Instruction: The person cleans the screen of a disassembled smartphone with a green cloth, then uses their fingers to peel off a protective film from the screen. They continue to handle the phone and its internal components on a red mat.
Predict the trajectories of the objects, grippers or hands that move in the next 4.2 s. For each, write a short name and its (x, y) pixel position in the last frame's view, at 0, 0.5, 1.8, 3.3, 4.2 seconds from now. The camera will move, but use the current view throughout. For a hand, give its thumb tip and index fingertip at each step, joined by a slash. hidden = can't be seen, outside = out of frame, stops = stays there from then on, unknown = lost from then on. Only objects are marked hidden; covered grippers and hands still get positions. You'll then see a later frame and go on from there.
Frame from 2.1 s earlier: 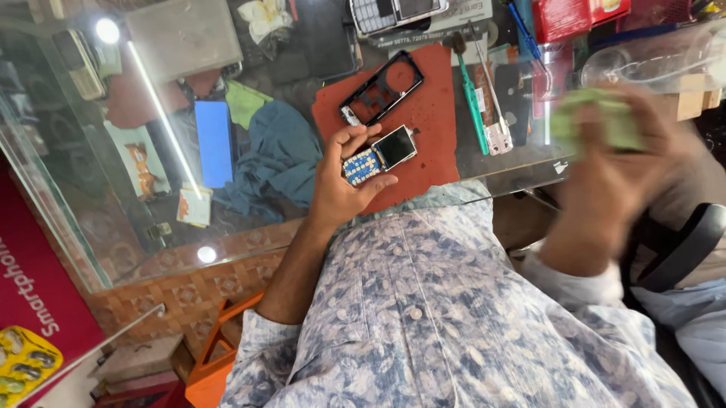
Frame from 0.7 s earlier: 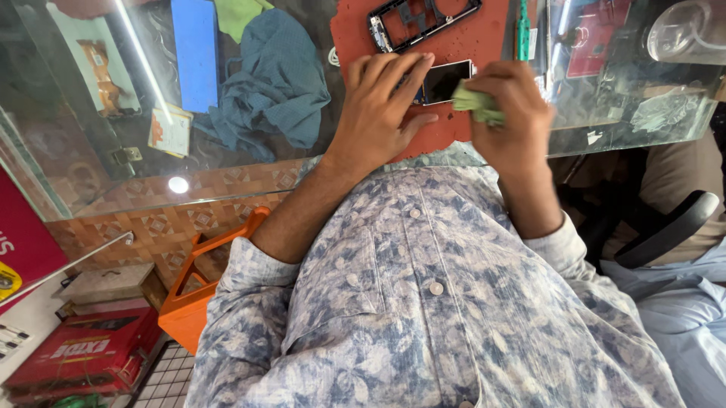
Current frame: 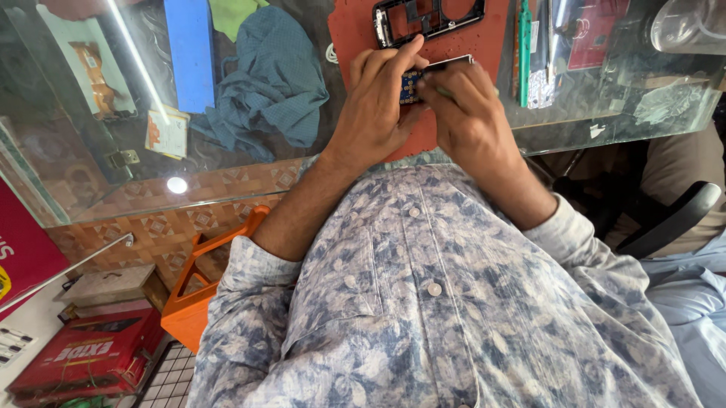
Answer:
phone circuit board with screen: (424, 82) (429, 79) (430, 80) (439, 70) (446, 86)
green cleaning cloth: (461, 82) (447, 72) (463, 75) (526, 98) (512, 83)
left hand: (430, 104)/(418, 37) (432, 100)/(416, 33) (435, 103)/(419, 39) (413, 67)/(435, 73) (416, 81)/(449, 89)
right hand: (444, 99)/(429, 84) (449, 91)/(435, 72) (466, 93)/(453, 71) (508, 72)/(512, 52) (482, 68)/(502, 19)

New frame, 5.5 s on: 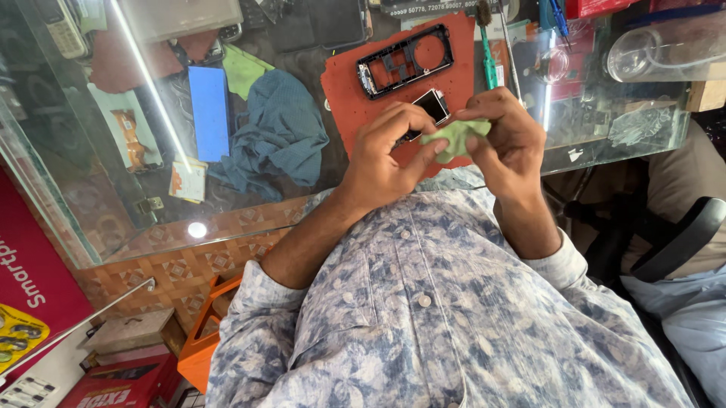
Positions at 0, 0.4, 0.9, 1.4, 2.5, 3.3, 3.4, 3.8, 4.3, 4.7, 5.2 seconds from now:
phone circuit board with screen: (420, 117) (412, 116) (424, 108) (422, 114) (407, 114) stops
green cleaning cloth: (456, 138) (454, 168) hidden hidden (460, 137) (431, 117) (440, 102) (441, 106) (438, 127) (429, 121) (436, 106)
left hand: (448, 147)/(435, 134) (457, 156)/(446, 152) (421, 123)/(407, 114) (409, 124)/(395, 115) (416, 139)/(393, 100) stops
right hand: (465, 137)/(464, 116) (480, 156)/(479, 154) outside outside (470, 121)/(460, 115) (419, 127)/(410, 110) (429, 120)/(421, 99) (430, 124)/(423, 103) (427, 140)/(422, 122) (421, 130)/(415, 107) (422, 126)/(417, 103)

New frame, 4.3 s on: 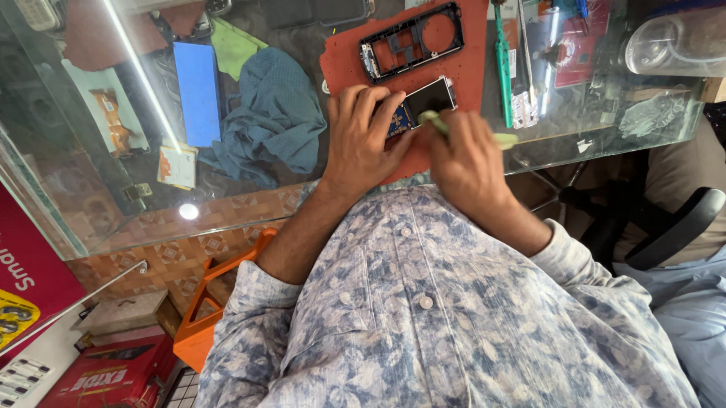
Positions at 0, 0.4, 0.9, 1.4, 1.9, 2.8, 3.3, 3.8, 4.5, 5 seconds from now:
green cleaning cloth: (442, 124) (434, 117) (440, 100) (424, 116) (452, 94) (446, 105) (425, 109) (459, 107) (440, 95) (446, 115)
right hand: (430, 137)/(426, 118) (424, 127)/(418, 102) (426, 122)/(420, 98) (421, 128)/(417, 105) (433, 116)/(432, 92) (434, 120)/(426, 102) (430, 123)/(421, 109) (440, 128)/(437, 114) (437, 119)/(427, 99) (437, 126)/(429, 116)

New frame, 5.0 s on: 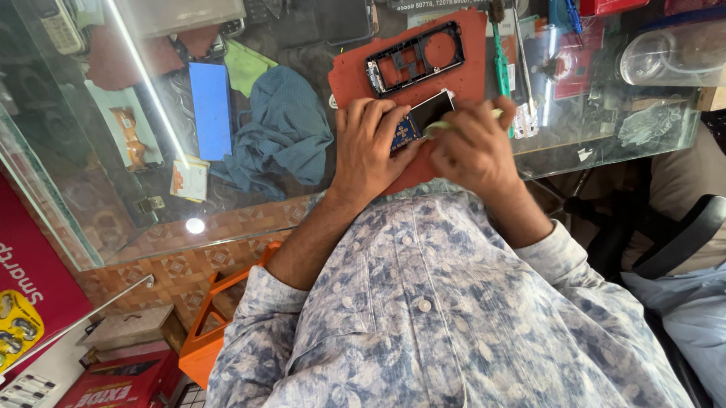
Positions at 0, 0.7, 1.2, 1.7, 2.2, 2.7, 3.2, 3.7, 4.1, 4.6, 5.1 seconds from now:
green cleaning cloth: (447, 125) (456, 118) (452, 123) (438, 112) (428, 114) (435, 135) (492, 92) (490, 100) (459, 103) (483, 84) (498, 83)
right hand: (438, 135)/(431, 125) (449, 134)/(443, 125) (439, 143)/(430, 129) (426, 127)/(418, 115) (429, 131)/(422, 111) (432, 148)/(427, 130) (485, 110)/(476, 91) (475, 119)/(467, 99) (453, 120)/(445, 99) (471, 99)/(461, 85) (480, 107)/(473, 86)

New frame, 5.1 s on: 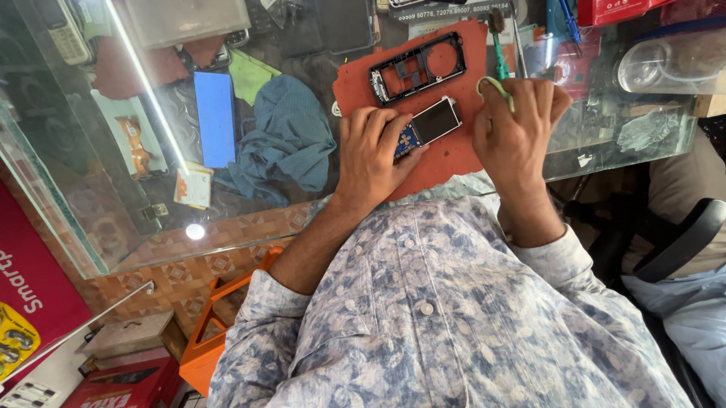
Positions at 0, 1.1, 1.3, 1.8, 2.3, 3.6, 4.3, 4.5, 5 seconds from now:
phone circuit board with screen: (421, 128) (419, 125) (419, 128) (418, 128) (421, 128) (420, 136) (433, 132) (434, 109) (461, 102)
green cleaning cloth: (497, 90) (438, 132) (459, 132) (442, 116) (440, 138) (589, 60) (587, 79) stops
left hand: (423, 151)/(409, 117) (418, 150)/(409, 116) (421, 149)/(409, 116) (420, 151)/(408, 116) (421, 150)/(410, 116) (423, 161)/(407, 120) (439, 160)/(418, 118) (446, 137)/(421, 93) (412, 101)/(413, 59)
right hand: (479, 113)/(472, 93) (431, 148)/(422, 132) (446, 149)/(441, 133) (428, 131)/(422, 112) (435, 153)/(432, 131) (547, 99)/(563, 75) (498, 126)/(469, 120) (467, 124)/(450, 96) (444, 122)/(481, 70)

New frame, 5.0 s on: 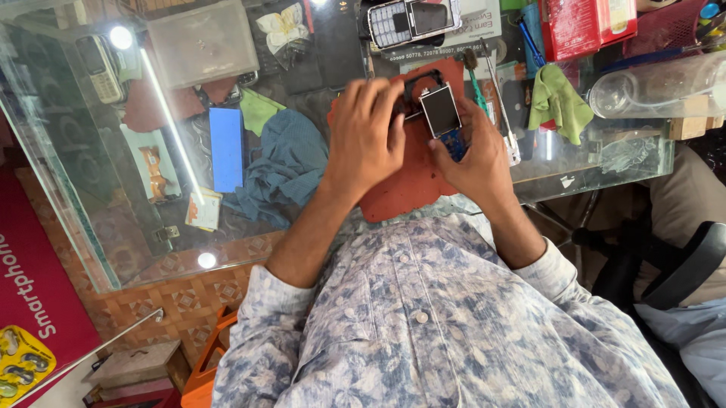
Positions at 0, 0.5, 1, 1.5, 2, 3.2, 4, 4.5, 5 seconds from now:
phone circuit board with screen: (446, 125) (462, 116) (452, 128) (437, 153) (433, 150) (428, 156) stops
black phone housing frame: (406, 96) (400, 95) (415, 141) (421, 141) (418, 139) (415, 145) stops
left hand: (401, 124)/(400, 86) (401, 121)/(386, 74) (374, 126)/(392, 89) (391, 149)/(407, 95) (393, 151)/(406, 96) (400, 147)/(409, 105) (409, 160)/(409, 113) (422, 166)/(406, 112) (417, 172)/(405, 113)
right hand: (431, 143)/(462, 96) (449, 129)/(466, 107) (452, 148)/(454, 118) (423, 166)/(439, 120) (423, 165)/(436, 120) (418, 169)/(437, 132) (421, 168)/(438, 133) (421, 168)/(437, 132) (417, 169)/(432, 133)

